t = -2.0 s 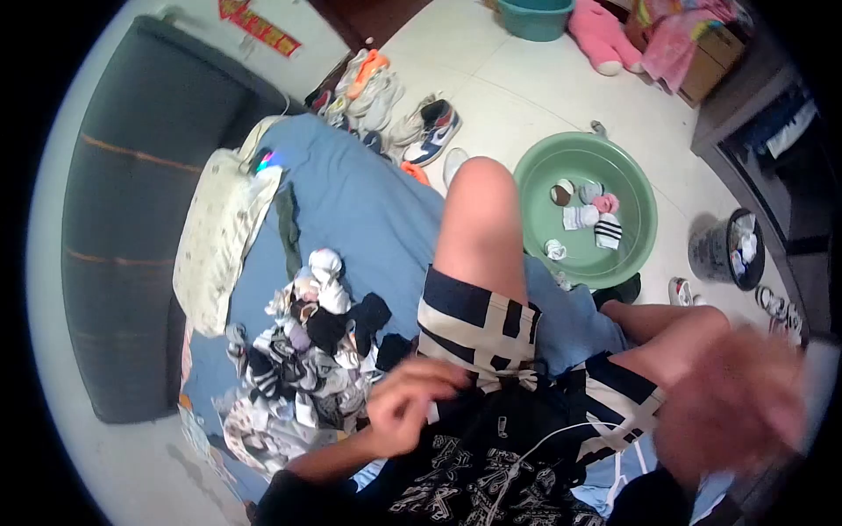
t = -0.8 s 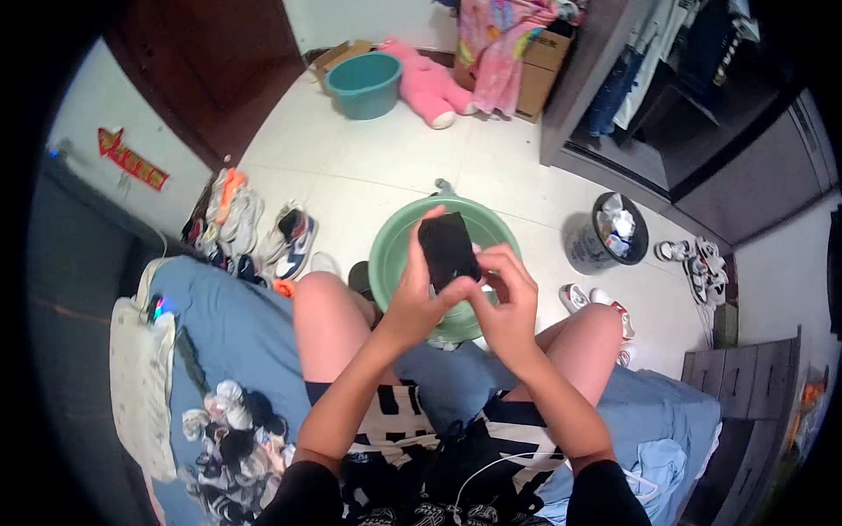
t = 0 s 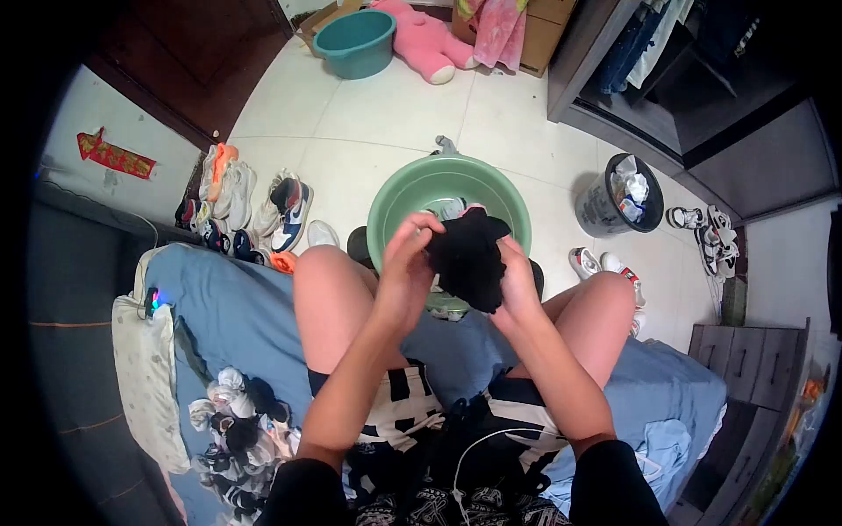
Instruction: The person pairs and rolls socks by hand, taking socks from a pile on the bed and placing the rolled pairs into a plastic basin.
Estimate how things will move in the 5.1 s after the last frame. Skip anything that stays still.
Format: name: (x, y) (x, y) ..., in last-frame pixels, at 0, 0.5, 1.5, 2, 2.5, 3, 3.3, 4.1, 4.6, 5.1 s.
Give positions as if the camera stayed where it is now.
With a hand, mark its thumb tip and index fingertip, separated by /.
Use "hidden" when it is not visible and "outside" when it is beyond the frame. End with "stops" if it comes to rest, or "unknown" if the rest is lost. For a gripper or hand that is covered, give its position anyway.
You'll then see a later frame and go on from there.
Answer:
black socks with daisy: (468, 256) (470, 246) (452, 247) (495, 257) (454, 247) (456, 239) (449, 244) (468, 252) (447, 257) (453, 250)
left hand: (425, 232)/(436, 229) (450, 239)/(456, 240) (370, 226)/(368, 193) (463, 263)/(455, 235) (422, 238)/(435, 232) (423, 243)/(428, 241) (415, 233)/(428, 235) (451, 245)/(438, 250) (433, 243)/(450, 237) (437, 234)/(453, 234)
right hand: (487, 238)/(469, 218) (516, 222)/(491, 216) (538, 221)/(528, 200) (523, 223)/(508, 211) (489, 254)/(493, 212) (463, 261)/(488, 216) (480, 252)/(474, 232) (494, 236)/(480, 231) (444, 294)/(446, 254) (483, 247)/(472, 232)

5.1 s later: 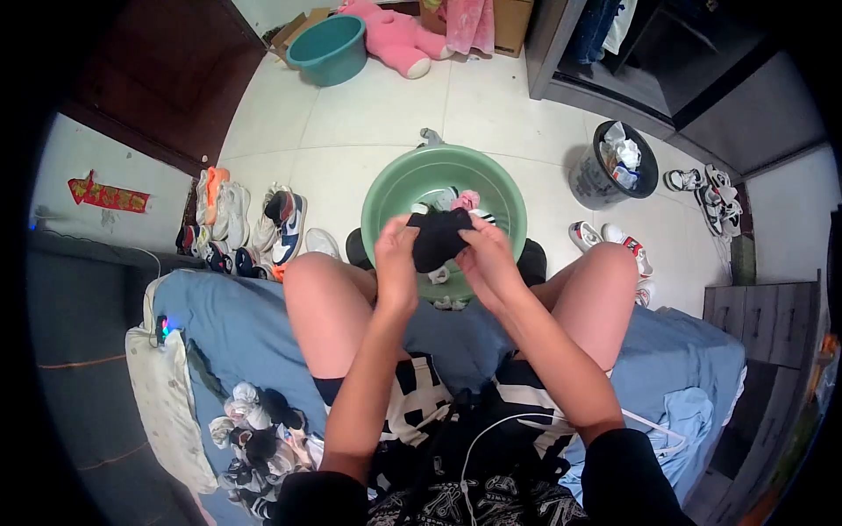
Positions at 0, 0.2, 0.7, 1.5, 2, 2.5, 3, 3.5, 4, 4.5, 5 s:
black socks with daisy: (439, 238) (428, 253) (429, 247) (423, 252) stops
plain black socks: (280, 408) (280, 408) (280, 408) (280, 408) (270, 403) (264, 328) (448, 210) (451, 216) (433, 222) (449, 210) (452, 209)
left hand: (413, 222)/(429, 220) (397, 228)/(410, 224) (395, 229)/(403, 221) (304, 421)/(303, 416) (278, 409)/(263, 411) (246, 336)/(232, 314) (446, 209)/(425, 192) (431, 218)/(426, 198) (375, 203)/(391, 192) (403, 206)/(410, 198) (394, 210)/(402, 206)
right hand: (460, 229)/(447, 216) (458, 227)/(445, 233) (446, 248)/(437, 238) (470, 237)/(460, 229) (448, 264)/(447, 258) (436, 244)/(432, 239) (460, 233)/(468, 210) (454, 244)/(460, 219) (480, 214)/(475, 201) (497, 202)/(494, 186) (516, 183)/(514, 172)

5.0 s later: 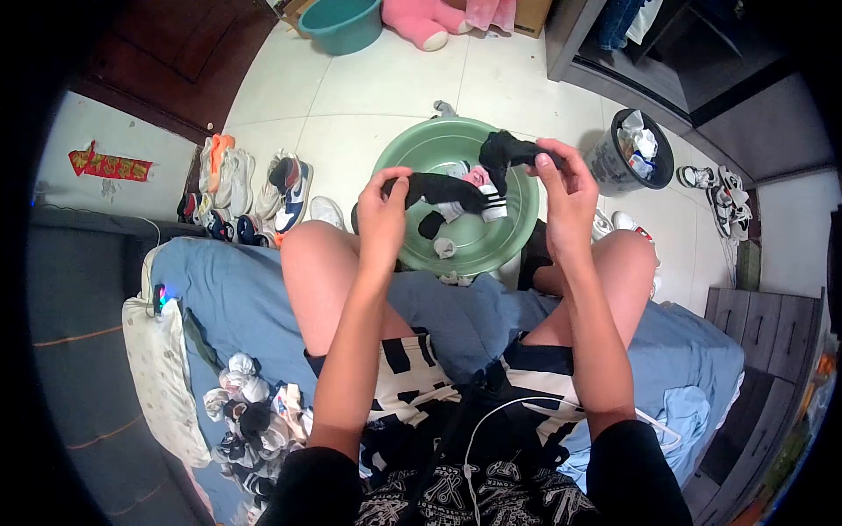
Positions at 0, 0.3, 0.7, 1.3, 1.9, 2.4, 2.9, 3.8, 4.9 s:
plain black socks: (467, 180) (492, 199) (489, 225) (448, 187) (432, 196) (456, 195) (519, 227) (461, 204) (465, 219)
left hand: (405, 178)/(414, 174) (409, 173)/(422, 167) (457, 202)/(463, 183) (402, 177)/(448, 178) (405, 172)/(435, 167) (388, 176)/(401, 179) (496, 237)/(490, 190) (448, 186)/(460, 176) (462, 195)/(472, 196)
right hand: (539, 156)/(537, 145) (532, 167)/(524, 162) (514, 174)/(510, 163) (492, 183)/(490, 159) (469, 199)/(468, 176) (518, 174)/(503, 145) (572, 190)/(569, 190) (581, 161)/(602, 149) (460, 213)/(461, 208)

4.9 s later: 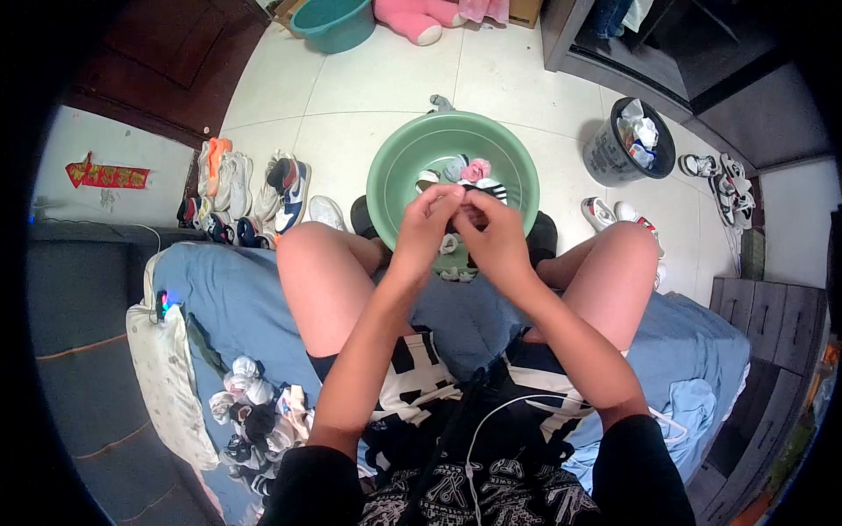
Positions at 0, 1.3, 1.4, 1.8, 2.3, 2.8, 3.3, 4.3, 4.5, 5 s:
plain black socks: (462, 214) (455, 247) (458, 261) (471, 221) (465, 188) (472, 227) stops
white socks with ribbons: (251, 380) (251, 380) (251, 380) (251, 380) (251, 380) (251, 380) (251, 380) (403, 252) (456, 177) (455, 187)
left hand: (457, 190)/(468, 191) (425, 187)/(442, 187) (430, 185)/(447, 187) (432, 179)/(440, 176) (457, 185)/(449, 178) (326, 256)/(310, 236) (318, 417)/(307, 412) (350, 286)/(355, 235) (429, 195)/(428, 157) (440, 181)/(444, 177)
right hand: (456, 210)/(456, 204) (465, 224)/(447, 220) (460, 236)/(449, 239) (480, 196)/(476, 203) (474, 192)/(484, 167) (485, 199)/(503, 177) (457, 212)/(463, 192) (409, 249)/(397, 222) (465, 192)/(464, 191) (472, 179)/(457, 183)

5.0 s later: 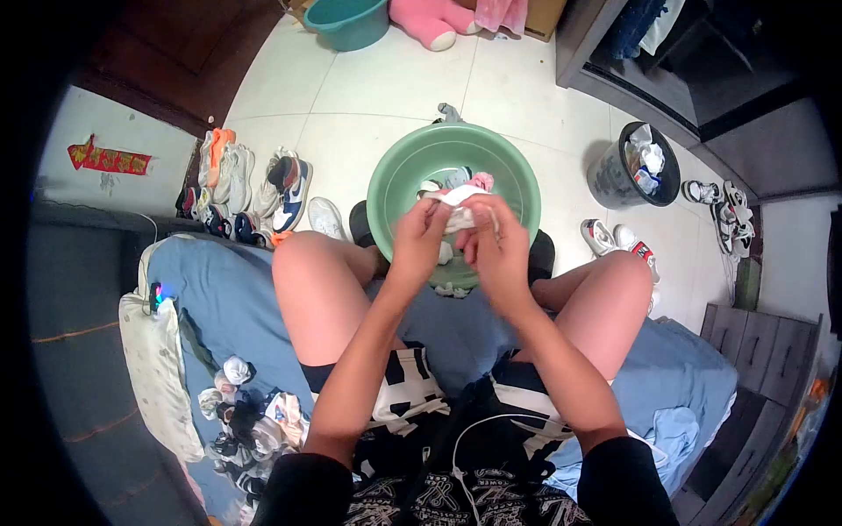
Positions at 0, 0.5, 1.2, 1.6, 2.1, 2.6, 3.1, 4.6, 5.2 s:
white socks with ribbons: (459, 208) (429, 210) (432, 198) (457, 202) (461, 203) (460, 217) (477, 223) (459, 227) (463, 222)
left hand: (445, 204)/(449, 199) (383, 190)/(400, 178) (328, 187)/(349, 175) (375, 181)/(395, 170) (393, 188)/(407, 178) (346, 186)/(344, 177) (481, 247)/(469, 218) (446, 209)/(470, 210) (473, 232)/(458, 184)
right hand: (478, 207)/(462, 209) (488, 199)/(474, 209) (530, 190)/(524, 168) (532, 194)/(520, 174) (498, 196)/(493, 191) (553, 186)/(543, 175) (498, 196)/(472, 210) (485, 217)/(481, 207) (476, 223)/(469, 212)

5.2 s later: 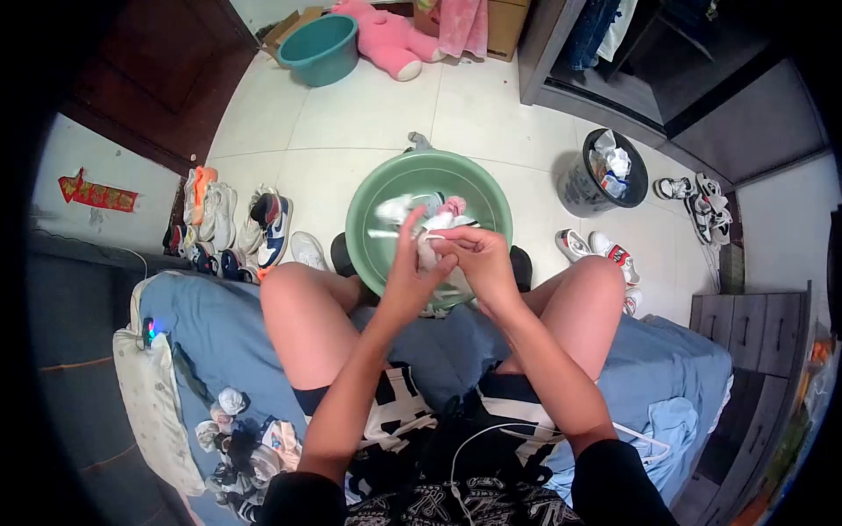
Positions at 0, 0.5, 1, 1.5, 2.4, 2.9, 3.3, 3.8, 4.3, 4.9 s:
white socks with ribbons: (433, 243) (427, 254) (412, 254) (423, 245) (412, 265) (435, 271) (447, 264) (443, 226) (449, 229) (449, 229)
left hand: (439, 250)/(423, 208) (397, 232)/(407, 223) (391, 237)/(398, 220) (400, 236)/(414, 227) (388, 228)/(400, 230) (421, 242)/(432, 241) (433, 260)/(446, 242) (395, 234)/(399, 219) (335, 358)/(347, 354) (347, 464)/(328, 440)
right hand: (442, 242)/(436, 233) (462, 229)/(449, 228) (436, 251)/(429, 242) (439, 252)/(429, 239) (431, 276)/(412, 252) (454, 282)/(434, 272) (465, 253)/(460, 241) (449, 239)/(461, 223) (479, 229)/(493, 213) (466, 243)/(462, 236)

